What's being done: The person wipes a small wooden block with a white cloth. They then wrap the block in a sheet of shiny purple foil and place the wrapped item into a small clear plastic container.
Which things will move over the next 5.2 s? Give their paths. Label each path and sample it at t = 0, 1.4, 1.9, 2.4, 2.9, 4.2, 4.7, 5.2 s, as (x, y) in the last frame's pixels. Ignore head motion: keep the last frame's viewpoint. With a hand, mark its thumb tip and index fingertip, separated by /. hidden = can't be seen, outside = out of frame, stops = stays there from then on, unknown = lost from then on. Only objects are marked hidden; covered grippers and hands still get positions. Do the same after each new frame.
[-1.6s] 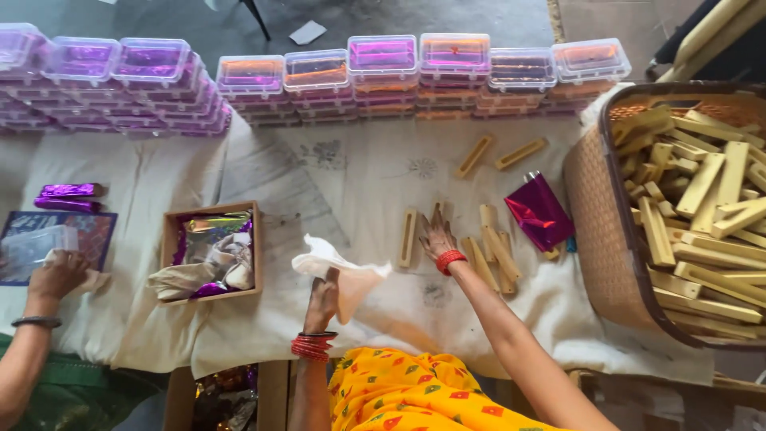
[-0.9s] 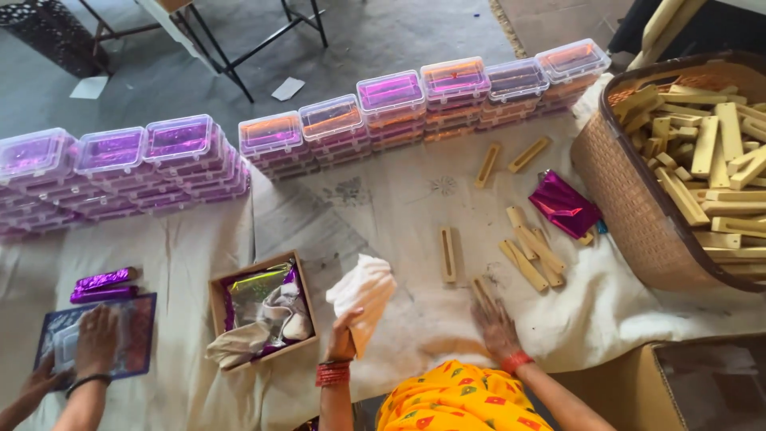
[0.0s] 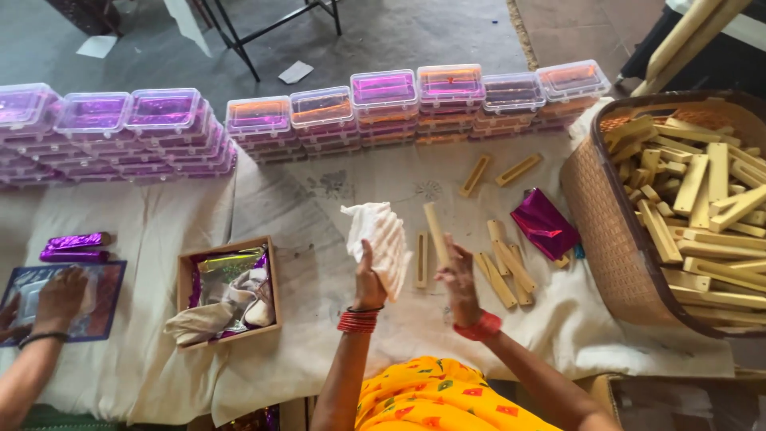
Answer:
white cloth: (378, 242) (373, 223) (390, 218) (394, 230) (414, 244) (383, 227) (395, 228) (410, 239)
slotted wooden block: (437, 235) (394, 244) (409, 243) (413, 226) (429, 214) (407, 253) (418, 244) (422, 211)
left hand: (362, 240)/(386, 225) (373, 250)/(404, 234) (390, 250)/(414, 234) (405, 260)/(419, 238) (422, 273)/(433, 255) (389, 252)/(417, 240) (402, 258)/(416, 236) (414, 260)/(433, 247)
right hand: (447, 272)/(447, 239) (404, 285)/(402, 247) (431, 256)/(431, 220) (426, 268)/(421, 231) (433, 246)/(436, 218) (415, 275)/(413, 248) (423, 257)/(427, 231) (429, 234)/(427, 206)

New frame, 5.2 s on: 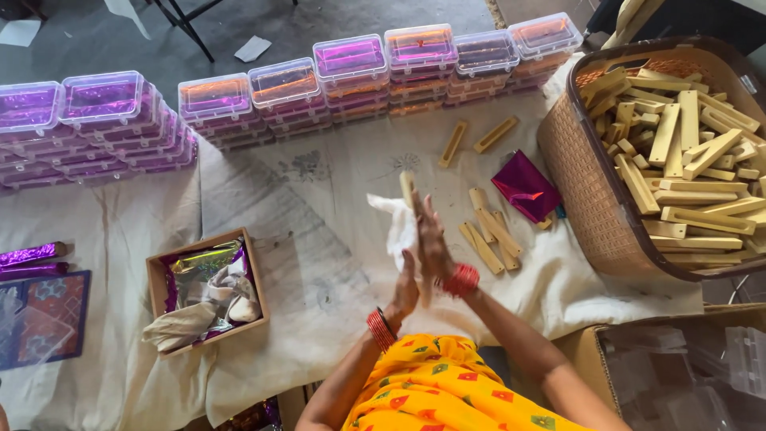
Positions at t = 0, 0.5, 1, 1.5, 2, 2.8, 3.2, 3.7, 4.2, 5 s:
white cloth: (400, 227) (413, 253) (370, 220) (359, 212) (385, 232) (365, 227) (401, 239) (418, 255) (414, 240) (374, 225)
slotted wooden block: (410, 199) (422, 193) (395, 249) (388, 245) (399, 215) (390, 247) (412, 204) (405, 192) (426, 198) (400, 244)
left hand: (405, 250)/(423, 233) (393, 254)/(418, 237) (367, 239)/(389, 220) (355, 232)/(376, 212) (387, 254)/(407, 237) (365, 248)/(391, 231) (409, 266)/(419, 253) (405, 261)/(419, 243) (415, 271)/(426, 256) (379, 246)/(390, 223)
right hand: (419, 221)/(415, 193) (423, 206)/(427, 177) (404, 276)/(406, 244) (399, 268)/(400, 234) (409, 243)/(408, 212) (400, 277)/(393, 247) (424, 229)/(426, 197) (428, 217)/(417, 189) (427, 227)/(433, 194) (412, 265)/(414, 236)

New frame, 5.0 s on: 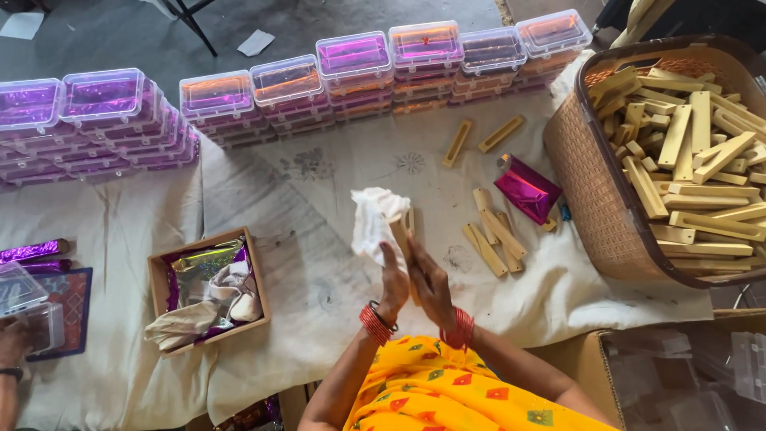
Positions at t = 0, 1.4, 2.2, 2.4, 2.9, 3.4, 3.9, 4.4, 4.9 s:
white cloth: (376, 221) (385, 221) (417, 238) (385, 212) (401, 224) (420, 250) (379, 206) (389, 215) (425, 264)
slotted wooden block: (402, 242) (407, 227) (422, 187) (406, 230) (413, 197) (439, 192) (407, 233) (414, 212) (446, 186)
left hand: (380, 243)/(392, 220) (391, 248)/(417, 226) (420, 272)/(433, 257) (390, 248)/(412, 225) (407, 257)/(417, 232) (400, 260)/(423, 240) (378, 241)/(412, 220) (395, 251)/(417, 225) (402, 271)/(433, 254)
right hand: (413, 263)/(416, 235) (417, 251)/(411, 236) (434, 214)/(433, 182) (416, 251)/(415, 221) (428, 223)/(425, 193) (443, 194)/(444, 175) (413, 259)/(421, 228) (421, 238)/(431, 207) (450, 198)/(461, 173)

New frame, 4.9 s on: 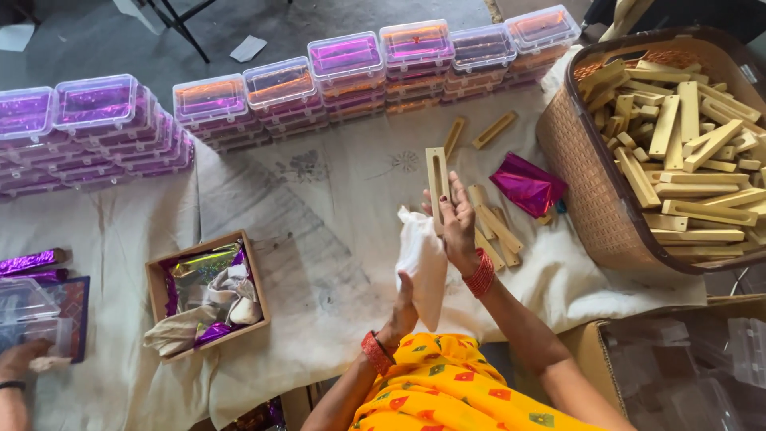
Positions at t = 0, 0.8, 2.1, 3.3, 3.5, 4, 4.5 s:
white cloth: (421, 263) (412, 240) (399, 238) (396, 230) (375, 216) (392, 231) (412, 245)
slotted wooden block: (438, 186) (418, 188) (410, 204) (409, 201) (397, 225) (405, 202) (417, 191)
left hand: (398, 272)/(428, 253) (410, 270)/(425, 250) (402, 257)/(418, 241) (404, 258)/(415, 235) (382, 243)/(402, 223) (397, 256)/(410, 235) (375, 245)/(390, 225)
right hand: (443, 198)/(452, 173) (430, 213)/(427, 184) (421, 231)/(422, 201) (426, 227)/(423, 196) (409, 256)/(410, 222) (416, 234)/(417, 201) (426, 213)/(426, 182)

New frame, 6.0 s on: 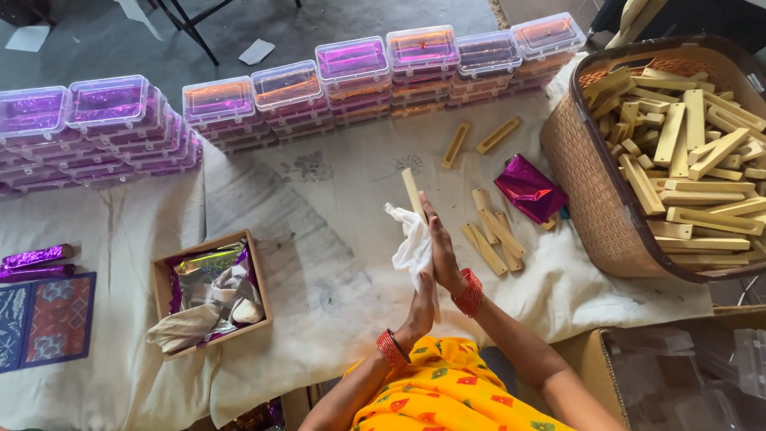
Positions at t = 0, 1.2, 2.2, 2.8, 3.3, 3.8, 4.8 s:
white cloth: (412, 242) (412, 240) (409, 242) (409, 240) (401, 235) (378, 219) (403, 242)
slotted wooden block: (414, 195) (413, 195) (420, 193) (422, 195) (417, 212) (402, 245) (414, 206)
left hand: (411, 262)/(424, 239) (395, 262)/(409, 237) (412, 266)/(423, 247) (410, 268)/(428, 251) (402, 261)/(419, 243) (376, 237)/(402, 223) (404, 262)/(419, 246)
right hand: (437, 222)/(425, 195) (434, 213)/(425, 189) (429, 220)/(439, 186) (433, 221)/(439, 189) (426, 238)/(434, 208) (411, 269)/(414, 239) (421, 230)/(419, 201)

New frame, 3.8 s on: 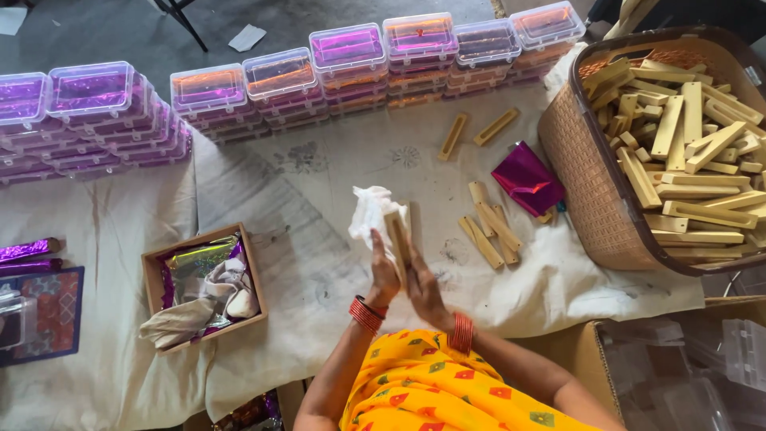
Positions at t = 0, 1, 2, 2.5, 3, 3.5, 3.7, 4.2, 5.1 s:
white cloth: (373, 215) (400, 238) (377, 235) (392, 247) (373, 226) (361, 213) (391, 232) (359, 222) (418, 262)
slotted wooden block: (399, 242) (410, 202) (395, 229) (429, 201) (391, 235) (388, 248) (406, 208) (386, 250) (418, 197)
left hand: (372, 234)/(398, 219) (401, 259)/(416, 242) (376, 243)/(402, 222) (374, 251)/(395, 233) (373, 246)/(399, 229) (355, 236)/(388, 219) (397, 260)/(413, 234) (371, 247)/(397, 227) (397, 262)/(424, 250)
right hand: (408, 266)/(411, 236) (418, 226)/(416, 197) (406, 258)/(399, 230) (427, 215)/(443, 184) (409, 266)/(404, 234) (407, 272)/(403, 238) (416, 251)/(412, 215) (406, 283)/(392, 249) (424, 214)/(430, 180)

